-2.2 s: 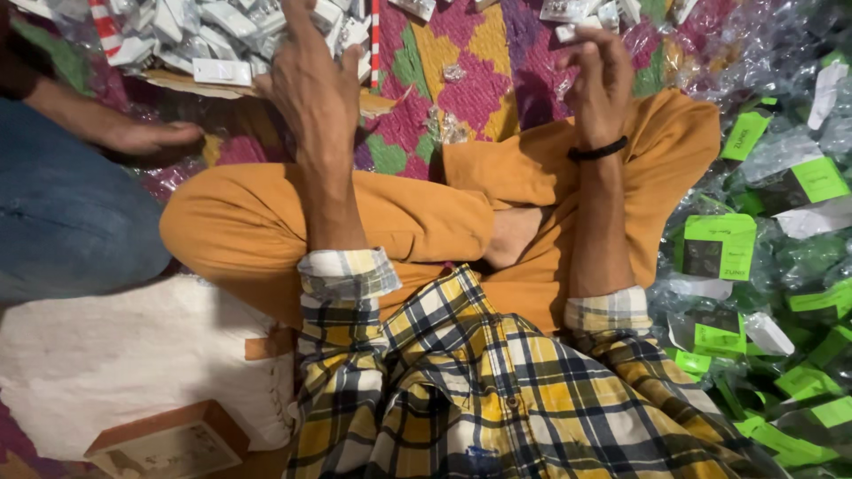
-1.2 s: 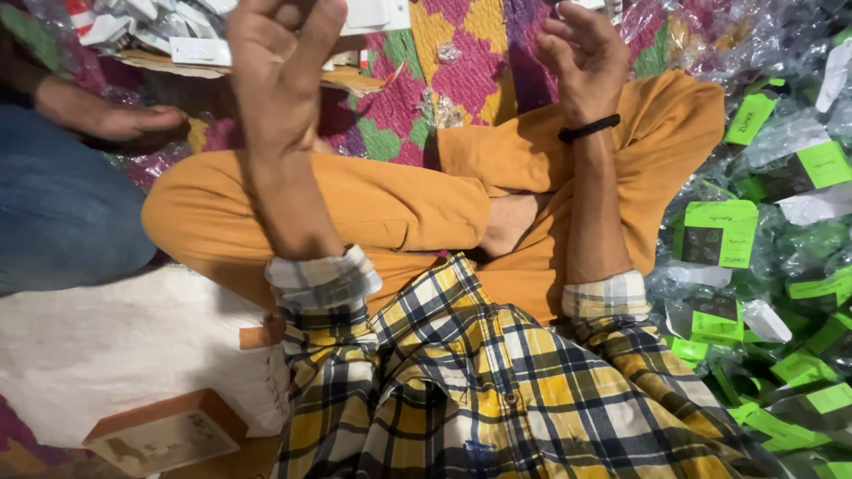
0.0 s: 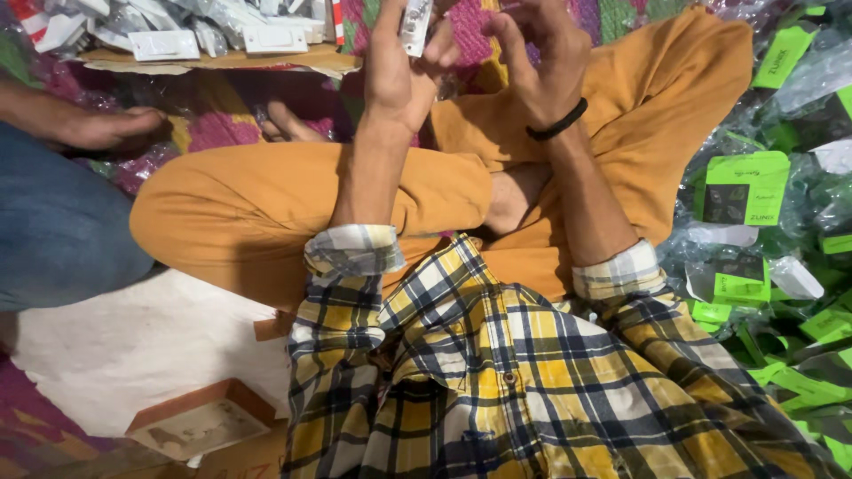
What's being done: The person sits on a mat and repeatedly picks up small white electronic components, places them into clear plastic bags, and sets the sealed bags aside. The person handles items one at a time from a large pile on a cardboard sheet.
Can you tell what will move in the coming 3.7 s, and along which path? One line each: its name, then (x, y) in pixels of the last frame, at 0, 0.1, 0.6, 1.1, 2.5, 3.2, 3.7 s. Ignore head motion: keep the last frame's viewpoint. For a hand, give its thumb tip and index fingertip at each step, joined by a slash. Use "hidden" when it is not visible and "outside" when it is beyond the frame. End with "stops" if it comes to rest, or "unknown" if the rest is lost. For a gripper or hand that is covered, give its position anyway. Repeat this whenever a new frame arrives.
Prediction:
white plastic switch: (417, 24) (421, 27) (433, 33) (452, 14) (435, 35) hidden hidden
left hand: outside/(424, 14) outside/(424, 10) outside unknown
right hand: (503, 15)/(504, 10) (495, 27)/(498, 14) (485, 34)/(489, 27) (491, 28)/(490, 20) (476, 42)/(478, 27) (449, 53)/(442, 44) (436, 81)/(428, 78)

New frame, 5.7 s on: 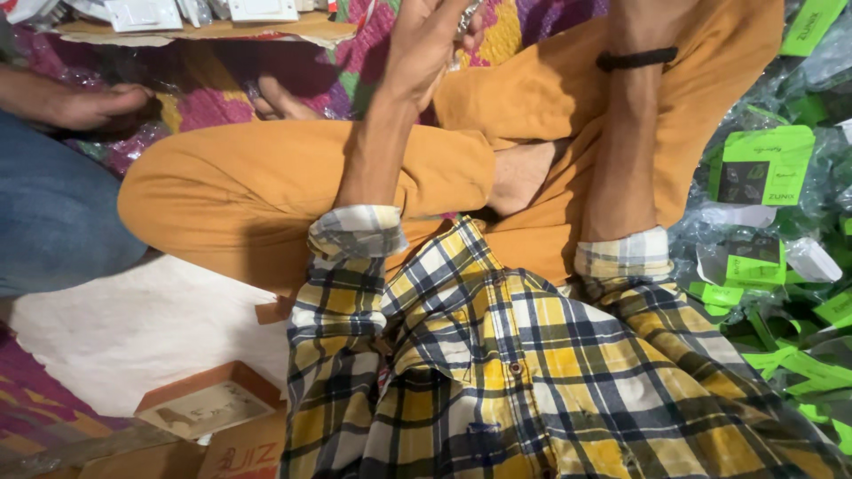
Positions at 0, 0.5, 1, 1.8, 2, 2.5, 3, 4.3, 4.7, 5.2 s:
white plastic switch: (467, 19) (468, 9) (468, 0) outside hidden hidden hidden outside outside outside
left hand: outside/(471, 13) outside/(474, 5) outside outside outside outside outside/(480, 2) outside (529, 3)/outside (497, 5)/outside

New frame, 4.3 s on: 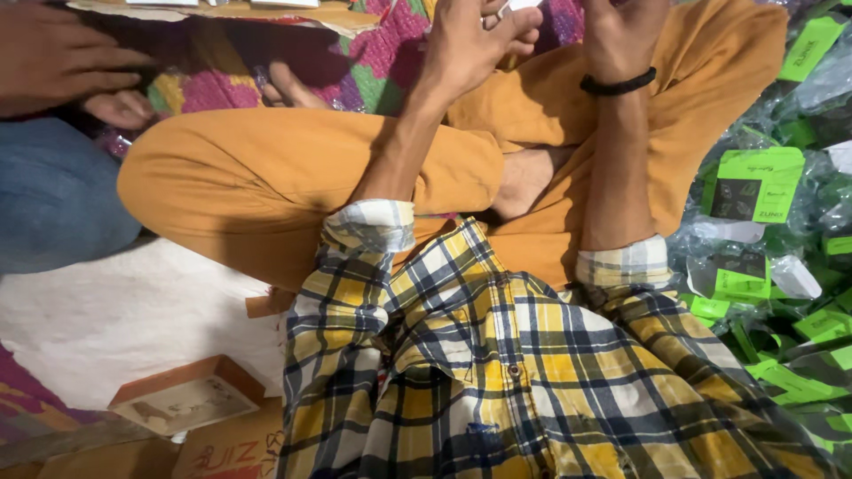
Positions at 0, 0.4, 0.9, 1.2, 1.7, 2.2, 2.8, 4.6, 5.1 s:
white plastic switch: (523, 4) (545, 7) outside (517, 2) outside outside outside hidden hidden
white plastic switch: hidden hidden hidden hidden hidden hidden outside (475, 4) (473, 10)
left hand: (537, 6)/(530, 5) (549, 20)/(540, 13) (518, 19)/outside (510, 14)/outside outside outside outside outside outside
right hand: outside/(604, 1) outside outside outside outside outside (534, 5)/outside (511, 10)/(516, 2) (505, 17)/(507, 2)

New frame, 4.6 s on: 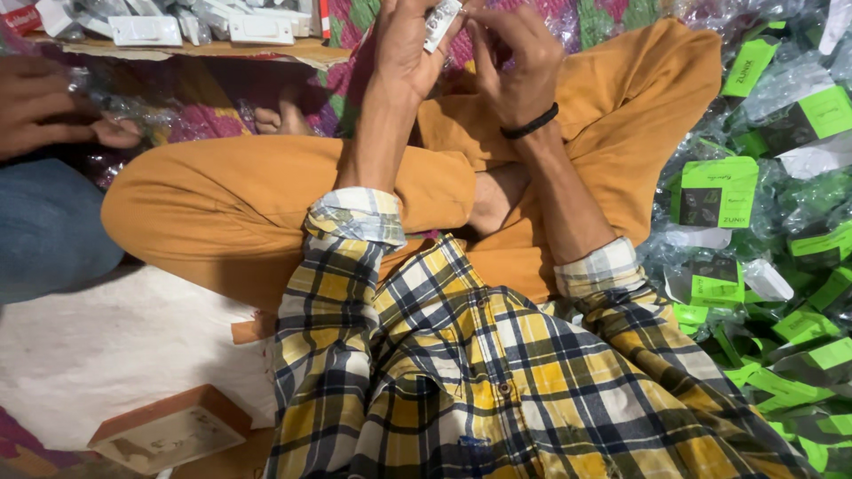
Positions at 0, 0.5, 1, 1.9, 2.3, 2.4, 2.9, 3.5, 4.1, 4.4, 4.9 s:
white plastic switch: (442, 23) (441, 28) (444, 34) (464, 16) (473, 8) (484, 0) (485, 7) (453, 41) (462, 59) (467, 55) hidden
left hand: outside outside outside/(432, 1) unknown
right hand: (473, 24)/(477, 16) (469, 31)/(469, 17) (459, 40)/(459, 34) (476, 39)/(470, 43) (510, 18)/(507, 11) (495, 20)/(504, 6) (510, 23)/(515, 16) outside/(684, 1) (567, 37)/(573, 34) (482, 39)/(486, 30) (483, 21)/(497, 49)

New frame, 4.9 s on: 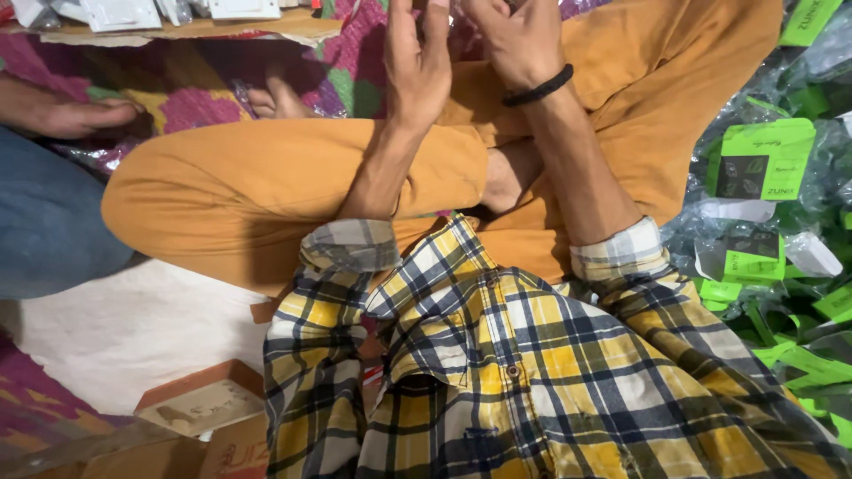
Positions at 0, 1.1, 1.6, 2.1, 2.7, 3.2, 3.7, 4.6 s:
white plastic switch: hidden (421, 11) hidden hidden (427, 43) (424, 36) (405, 5) (454, 18)
left hand: (435, 3)/outside outside outside unknown
right hand: outside/(487, 22) (474, 0)/(493, 22) (491, 13)/(484, 11) (495, 14)/(516, 25) (481, 18)/(486, 23) unknown

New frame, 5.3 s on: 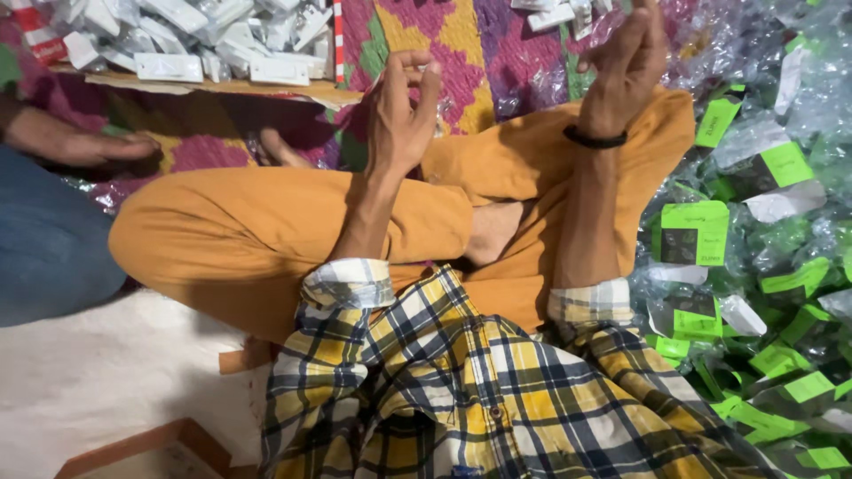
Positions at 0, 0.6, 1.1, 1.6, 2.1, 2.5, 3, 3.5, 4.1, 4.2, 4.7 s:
white plastic switch: hidden hidden hidden hidden (542, 14) (565, 7) (563, 29) (519, 23) (439, 24) (415, 1) (433, 12)
left hand: (437, 70)/(425, 64) (444, 89)/(440, 79) (470, 117)/(463, 81) (510, 100)/(486, 45) (555, 166)/(545, 134) (550, 174)/(543, 142) (507, 128)/(500, 95) (480, 87)/(477, 64) (438, 47)/(441, 29) (409, 29)/(418, 16) (416, 20)/(428, 3)
right hand: (630, 30)/(620, 5) (575, 20)/outside (543, 31)/(556, 4) (560, 24)/(566, 12) (556, 22)/(547, 19) (580, 10)/(565, 14) (596, 27)/(569, 40) (550, 22)/(536, 39) (518, 7)/outside outside (493, 9)/(496, 2)

